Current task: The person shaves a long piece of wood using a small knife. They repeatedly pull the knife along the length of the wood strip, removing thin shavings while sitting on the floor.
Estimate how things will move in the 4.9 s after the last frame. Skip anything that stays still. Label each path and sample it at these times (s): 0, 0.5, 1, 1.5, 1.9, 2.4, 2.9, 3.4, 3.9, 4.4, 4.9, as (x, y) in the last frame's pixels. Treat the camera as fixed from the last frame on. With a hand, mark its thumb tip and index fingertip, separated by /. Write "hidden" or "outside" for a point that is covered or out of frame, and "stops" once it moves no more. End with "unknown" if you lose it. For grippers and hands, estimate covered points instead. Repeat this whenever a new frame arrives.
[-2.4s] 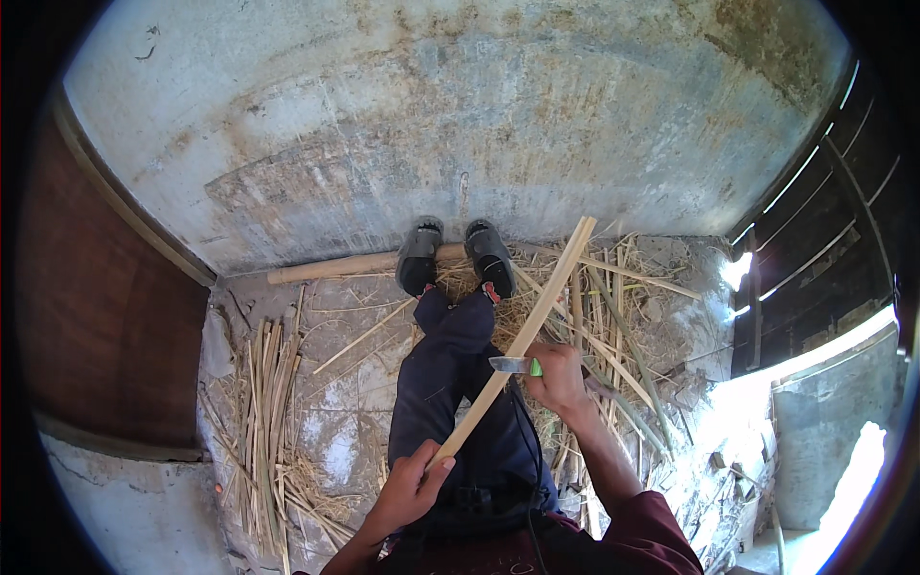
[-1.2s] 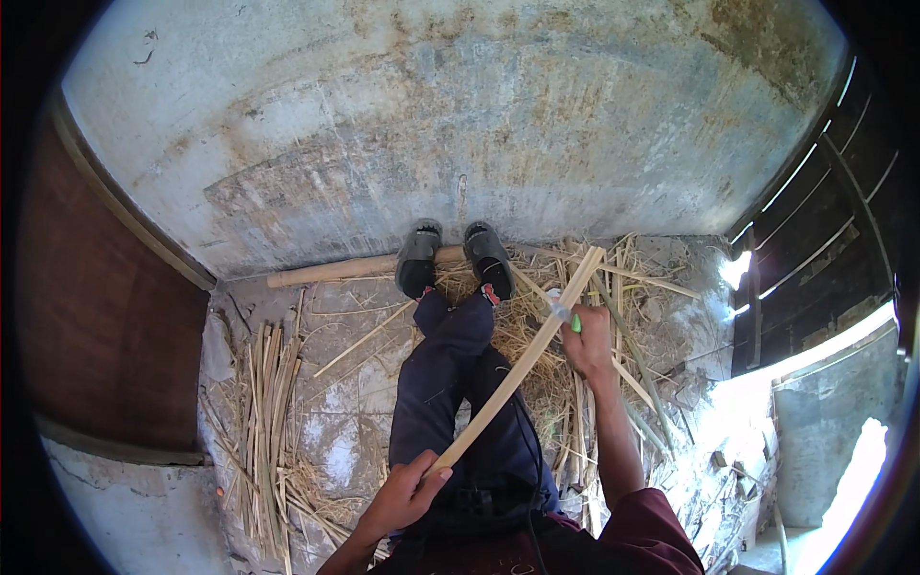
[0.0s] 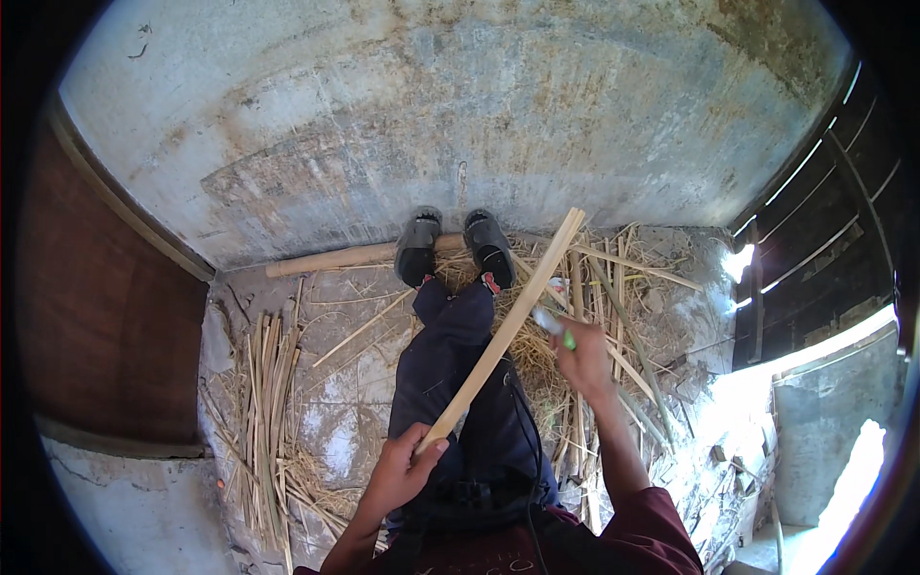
long flat wood strip: (500, 342) (518, 326) (521, 341) (527, 345) (522, 348) (517, 350) (517, 353) (511, 351) (514, 353) stops
small green-handled knife: (556, 328) (499, 378) (545, 333) (547, 335) (565, 308) (555, 314) (576, 289) (563, 295) (580, 278) (580, 280) (596, 258)
left hand: (444, 445)/(437, 445) (465, 435)/(453, 437) (462, 447)/(448, 448) (464, 454)/(449, 454) (457, 458)/(443, 459) (452, 456)/(438, 457) (450, 460)/(434, 463) (447, 455)/(431, 456) (448, 458)/(430, 459) (444, 455)/(428, 458) (446, 468)/(429, 469)
right hand: (565, 335)/(557, 330) (519, 378)/(510, 364) (548, 342)/(542, 333) (553, 336)/(547, 332) (570, 314)/(562, 299) (567, 318)/(558, 306) (580, 296)/(572, 287) (571, 302)/(564, 290) (585, 288)/(579, 282) (581, 293)/(576, 283) (600, 271)/(598, 275)

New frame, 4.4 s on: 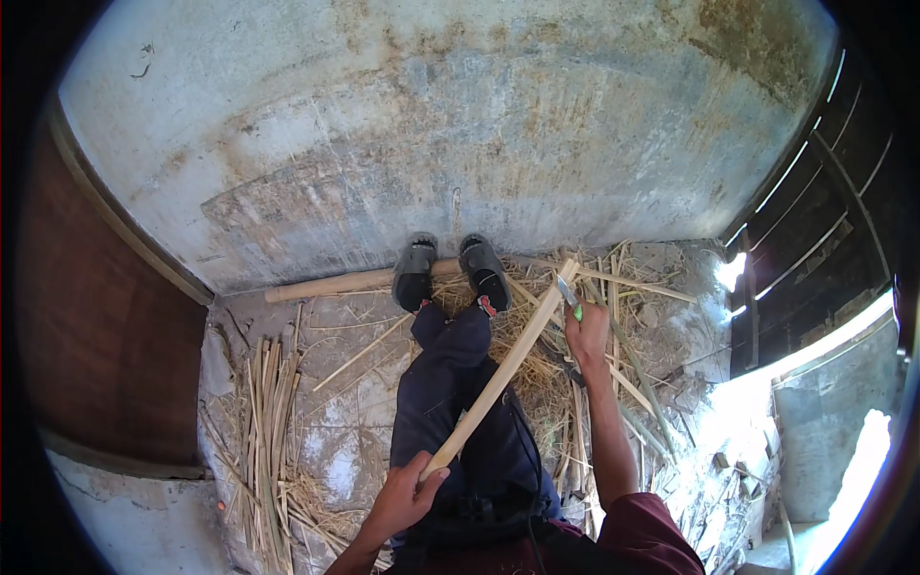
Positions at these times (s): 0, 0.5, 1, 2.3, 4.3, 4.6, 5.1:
long flat wood strip: (506, 374) (510, 379) (457, 366) (522, 359) (518, 369) (520, 372) (523, 375)
small green-handled knife: (571, 299) (585, 277) (595, 349) (526, 357) (491, 409) (496, 412) (503, 413)
left hand: (445, 473)/(430, 476) (447, 485)/(431, 486) (420, 460)/(403, 465) (435, 451)/(445, 444) (461, 453)/(456, 432) stops
right hand: (572, 312)/(566, 302) (590, 289)/(588, 294) (593, 353)/(596, 350) (535, 377)/(545, 357) (515, 424)/(511, 420) (519, 427)/(516, 421) (525, 428)/(521, 423)

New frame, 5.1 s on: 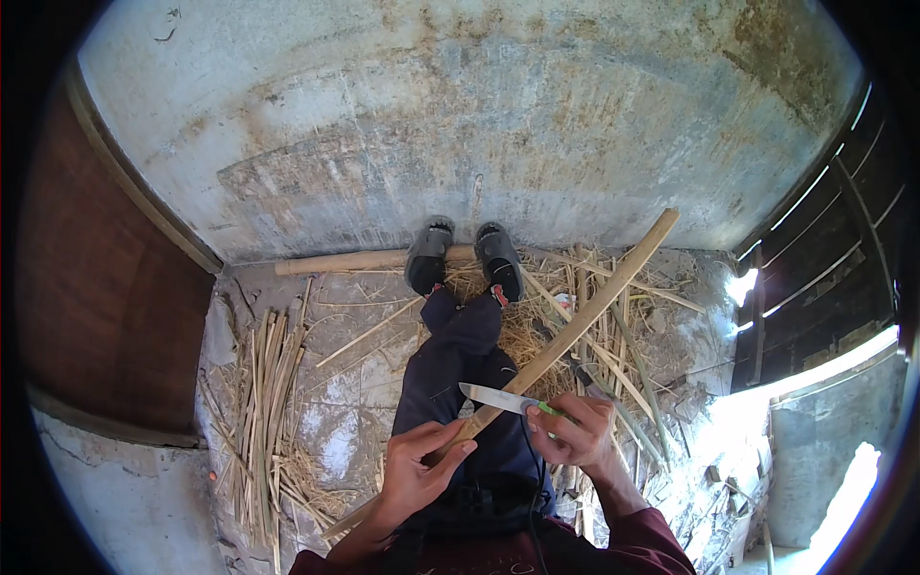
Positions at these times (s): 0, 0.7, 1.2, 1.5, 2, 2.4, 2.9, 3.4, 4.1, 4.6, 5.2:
long flat wood strip: (538, 367) (509, 350) (521, 359) (522, 380) (520, 383) (485, 382) (491, 336) (521, 339) (527, 333) (522, 331) (511, 336)
small green-handled knife: (515, 404) (542, 395) (510, 385) (563, 350) (597, 324) (679, 275) (599, 340) (478, 395) (467, 425) (470, 418) (520, 372)
left hand: (470, 443)/(468, 420) (442, 438)/(438, 421) (453, 444)/(449, 425) (447, 452)/(441, 433) (439, 458)/(433, 440) (415, 456)/(410, 441) (426, 428)/(438, 420) (450, 435)/(453, 421) (461, 439)/(452, 435) (464, 439)/(454, 423) (454, 445)/(444, 434)
right hand: (534, 421)/(532, 415) (559, 408)/(566, 409) (532, 406)/(531, 400) (576, 369)/(581, 371) (613, 345)/(616, 344) (679, 294)/(681, 295) (592, 343)/(595, 340) (504, 416)/(496, 405) (493, 438)/(490, 430) (502, 429)/(500, 424) (535, 392)/(537, 390)

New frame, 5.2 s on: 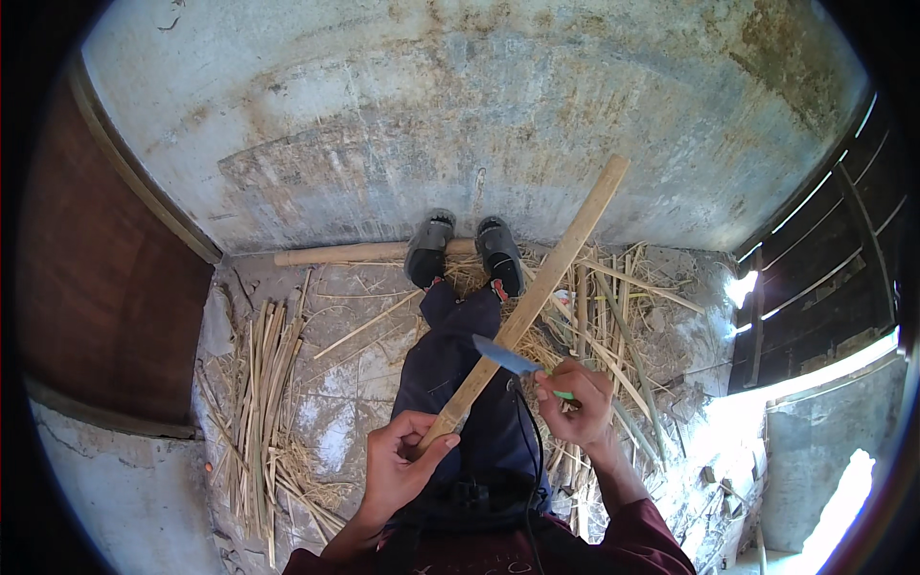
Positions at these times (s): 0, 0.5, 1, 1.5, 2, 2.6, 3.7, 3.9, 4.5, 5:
long flat wood strip: (513, 331) (513, 329) (522, 337) (509, 341) (518, 358) (512, 374) (532, 329) (526, 332) (533, 332) (520, 336)
small green-handled knife: (522, 367) (524, 356) (477, 403) (567, 329) (541, 340) (658, 260) (475, 403) (490, 390) (469, 412) (552, 345)
left hand: (453, 439)/(443, 428) (455, 438)/(446, 429) (462, 439)/(455, 429) (452, 443)/(444, 435) (452, 450)/(443, 443) (438, 465)/(431, 458) (455, 430)/(465, 427) (453, 431)/(458, 428) (457, 433)/(460, 429) (450, 438)/(450, 434)
right hand: (536, 387)/(538, 386) (538, 378)/(539, 376) (506, 415)/(500, 410) (566, 351)/(567, 352) (563, 361)/(565, 358) (662, 277)/(662, 283) (503, 417)/(501, 414) (518, 404)/(519, 405) (499, 428)/(493, 420) (557, 373)/(559, 371)

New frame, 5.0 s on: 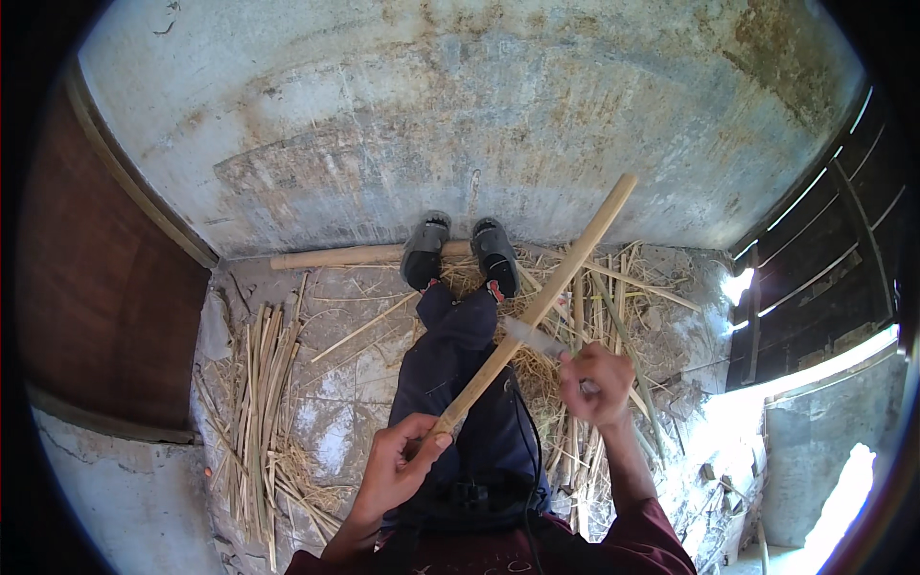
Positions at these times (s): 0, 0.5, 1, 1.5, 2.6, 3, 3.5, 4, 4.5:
long flat wood strip: (516, 336) (520, 355) (516, 369) (514, 376) (507, 333) (511, 331) (519, 334) (518, 343) (519, 350)
small green-handled knife: (548, 345) (505, 379) (609, 299) (613, 296) (497, 369) (492, 377) (489, 386) (574, 327) (542, 339)
left hand: (448, 438)/(448, 434) (452, 447)/(448, 440) (442, 462)/(437, 456) (442, 463)/(436, 459) (443, 422)/(459, 427) (441, 423)/(462, 435) (444, 429)/(463, 436) (444, 441)/(460, 443) (446, 448)/(457, 446)
right hand: (553, 373)/(556, 371) (532, 394)/(531, 389) (609, 321)/(611, 325) (619, 312)/(623, 315) (519, 390)/(521, 381) (514, 396)/(514, 394) (516, 401)/(516, 400) (574, 343)/(578, 347) (558, 357)/(560, 360)

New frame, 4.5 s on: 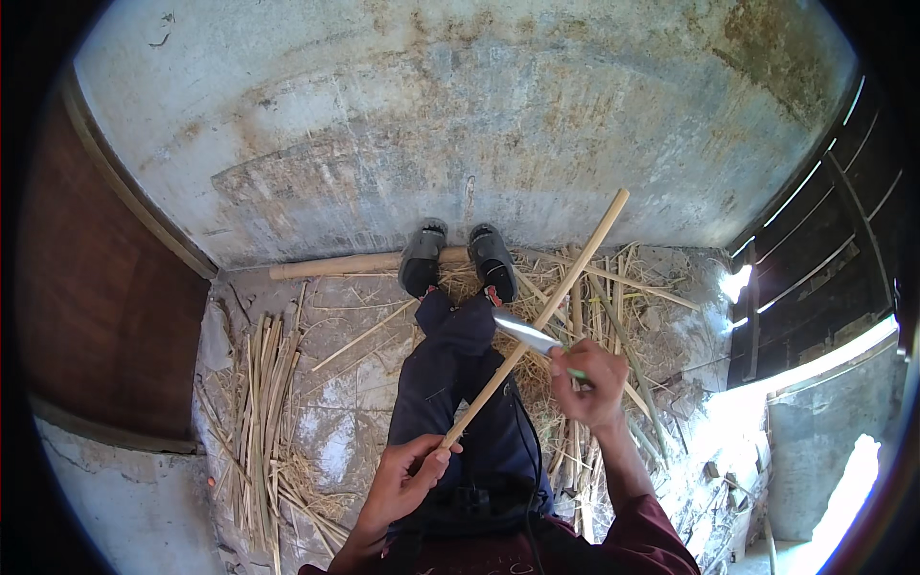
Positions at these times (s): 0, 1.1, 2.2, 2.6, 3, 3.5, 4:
long flat wood strip: (517, 354) (516, 363) (447, 345) (487, 332) (507, 324) (497, 318) (513, 323)
small green-handled knife: (540, 342) (597, 295) (644, 278) (508, 359) (467, 396) (485, 375) (453, 409)
left hand: (447, 452)/(458, 450) (443, 461)/(445, 454) (416, 439)/(409, 436) (430, 426)/(445, 417) (453, 427)/(459, 416) (453, 424)/(458, 416) (456, 426)/(451, 418)
right hand: (557, 359)/(558, 362) (599, 318)/(602, 322) (641, 292)/(640, 298) (531, 380)/(533, 376) (491, 414)/(487, 406) (501, 397)/(505, 391) (480, 423)/(478, 416)

